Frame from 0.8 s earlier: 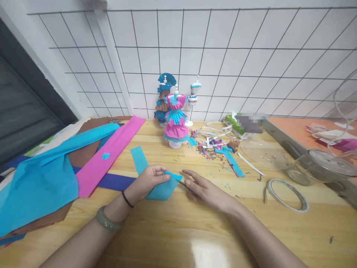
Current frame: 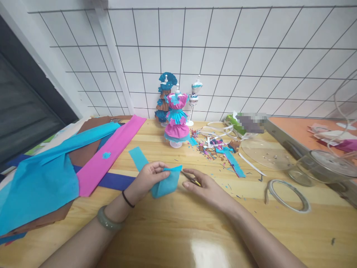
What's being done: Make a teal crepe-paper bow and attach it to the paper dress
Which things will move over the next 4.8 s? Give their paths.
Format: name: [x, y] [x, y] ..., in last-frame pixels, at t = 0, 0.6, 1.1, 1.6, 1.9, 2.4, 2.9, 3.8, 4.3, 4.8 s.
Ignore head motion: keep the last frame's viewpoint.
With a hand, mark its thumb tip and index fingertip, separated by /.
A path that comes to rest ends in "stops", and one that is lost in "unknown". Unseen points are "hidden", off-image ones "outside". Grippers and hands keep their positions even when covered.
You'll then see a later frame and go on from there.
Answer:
yellow-handled thread snips: [191, 178] [201, 175] [199, 174] [197, 178] [197, 177] [193, 182] [196, 176] [185, 188] stops
long teal crepe-paper strip: [153, 182] [145, 167] [145, 168] [153, 188] [156, 191] [157, 197] [156, 189] [156, 192] stops
left hand: [172, 174]/[170, 170] [175, 181]/[182, 183] [182, 191]/[188, 191] [179, 187]/[184, 191] [177, 187]/[175, 189] [181, 188]/[176, 190] [177, 174]/[172, 177] [170, 167]/[164, 172] [172, 169]/[164, 175] [173, 168]/[165, 175]
right hand: [184, 183]/[182, 169] [187, 173]/[187, 165] [185, 176]/[185, 166] [185, 188]/[181, 169] [184, 185]/[182, 169] [180, 190]/[178, 170] [182, 182]/[182, 168] [183, 180]/[176, 192] [182, 181]/[189, 196] [182, 180]/[188, 196]

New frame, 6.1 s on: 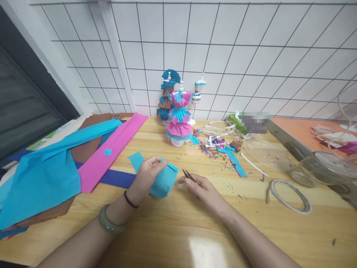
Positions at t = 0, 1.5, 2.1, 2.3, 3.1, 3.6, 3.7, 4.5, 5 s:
yellow-handled thread snips: [190, 177] [189, 183] [189, 186] [188, 186] [188, 185] [185, 180] [184, 180] [187, 184] [186, 184]
long teal crepe-paper strip: [156, 186] [154, 189] [155, 193] [155, 193] [155, 194] [155, 193] [154, 192] [154, 197] [156, 198]
left hand: [170, 161]/[164, 168] [168, 162]/[165, 168] [173, 167]/[169, 173] [174, 169]/[169, 175] [173, 167]/[168, 173] [171, 165]/[166, 171] [172, 165]/[167, 171] [174, 169]/[170, 171] [175, 170]/[172, 173]
right hand: [184, 179]/[179, 185] [189, 175]/[183, 165] [187, 179]/[180, 167] [187, 181]/[180, 168] [188, 179]/[180, 167] [187, 180]/[181, 167] [186, 181]/[181, 166] [188, 180]/[180, 168] [187, 182]/[179, 169]

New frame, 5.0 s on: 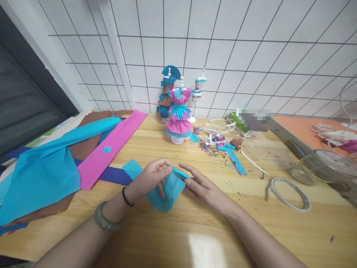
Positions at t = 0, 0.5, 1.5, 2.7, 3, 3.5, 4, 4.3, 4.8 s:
yellow-handled thread snips: [186, 181] [185, 181] [183, 181] [182, 181] [181, 181] [195, 175] [200, 169] stops
long teal crepe-paper strip: [155, 195] [155, 196] [156, 197] [156, 197] [156, 198] [163, 172] [169, 171] [169, 172] [149, 170]
small folded teal crepe-paper piece: hidden hidden hidden hidden hidden [168, 158] [175, 162] stops
left hand: [175, 167]/[171, 171] [175, 168]/[172, 171] [177, 170]/[174, 171] [176, 169]/[174, 172] [176, 169]/[174, 172] [167, 157]/[164, 158] [172, 159]/[170, 163] [171, 159]/[168, 162] [169, 160]/[166, 166]
right hand: [187, 179]/[178, 166] [186, 180]/[178, 167] [185, 181]/[178, 168] [185, 181]/[178, 166] [184, 181]/[178, 166] [181, 184]/[187, 158] [187, 171]/[193, 158] [187, 171]/[192, 159] [189, 168]/[190, 159]

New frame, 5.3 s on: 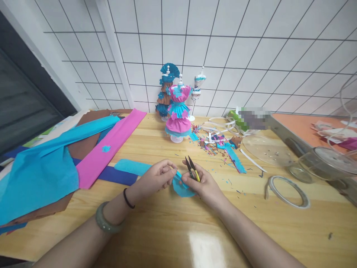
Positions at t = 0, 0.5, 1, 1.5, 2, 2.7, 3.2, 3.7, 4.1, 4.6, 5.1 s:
yellow-handled thread snips: [193, 170] [192, 171] [191, 174] [191, 172] [190, 175] [195, 170] [184, 171] [183, 175] stops
small folded teal crepe-paper piece: [178, 175] [179, 175] [182, 182] [180, 182] [184, 187] [181, 187] [172, 167] stops
left hand: [178, 171]/[177, 172] [178, 173]/[175, 179] [183, 194]/[187, 175] [182, 184]/[182, 183] [184, 192]/[180, 187] [182, 194]/[180, 194] [175, 171]/[175, 169] [175, 172]/[177, 169] [176, 174]/[178, 171] stops
right hand: [182, 177]/[183, 163] [181, 178]/[182, 163] [185, 181]/[185, 180] [187, 179]/[180, 169] [183, 184]/[180, 163] [184, 175]/[184, 159] [185, 175]/[178, 168] [181, 180]/[173, 171] stops

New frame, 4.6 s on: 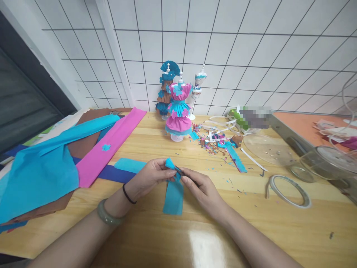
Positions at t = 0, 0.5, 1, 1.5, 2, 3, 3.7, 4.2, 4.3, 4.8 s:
yellow-handled thread snips: [184, 174] [184, 174] [187, 168] [194, 176] [199, 173] [185, 174] [184, 175] [184, 175] [187, 168] [192, 177]
small folded teal crepe-paper piece: [172, 167] [172, 167] [173, 168] [181, 175] [183, 177] [181, 173] [181, 174] stops
left hand: [177, 173]/[177, 171] [177, 173]/[176, 171] [177, 172]/[178, 170] [182, 185]/[182, 184] [183, 186]/[186, 184] [179, 176]/[181, 175] [179, 177]/[181, 178] stops
right hand: [183, 179]/[173, 168] [183, 179]/[174, 169] [188, 170]/[181, 164] [177, 183]/[180, 176] [181, 177]/[184, 178] [185, 175]/[181, 182] [184, 177]/[183, 184] [185, 175]/[182, 180] [188, 172]/[183, 174] [180, 180]/[181, 180]

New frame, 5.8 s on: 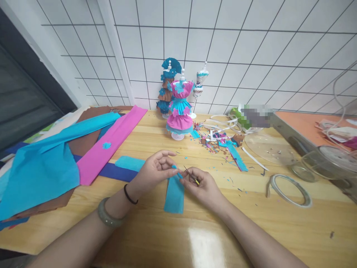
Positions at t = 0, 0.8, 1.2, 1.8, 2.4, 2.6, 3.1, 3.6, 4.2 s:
yellow-handled thread snips: [191, 176] [194, 173] [193, 173] [191, 178] [184, 171] [184, 172] stops
left hand: [178, 170]/[175, 156] [177, 175]/[187, 164] [175, 171]/[178, 150] [180, 180]/[182, 180] [178, 171]/[180, 168] [180, 175]/[181, 172] [181, 177]/[183, 179] [181, 178]/[183, 178] [180, 176]/[182, 175]
right hand: [181, 179]/[182, 179] [183, 174]/[185, 184] [183, 177]/[184, 182] [184, 180]/[182, 183] [186, 173]/[181, 177] [184, 176]/[180, 179] [182, 178]/[181, 182] stops

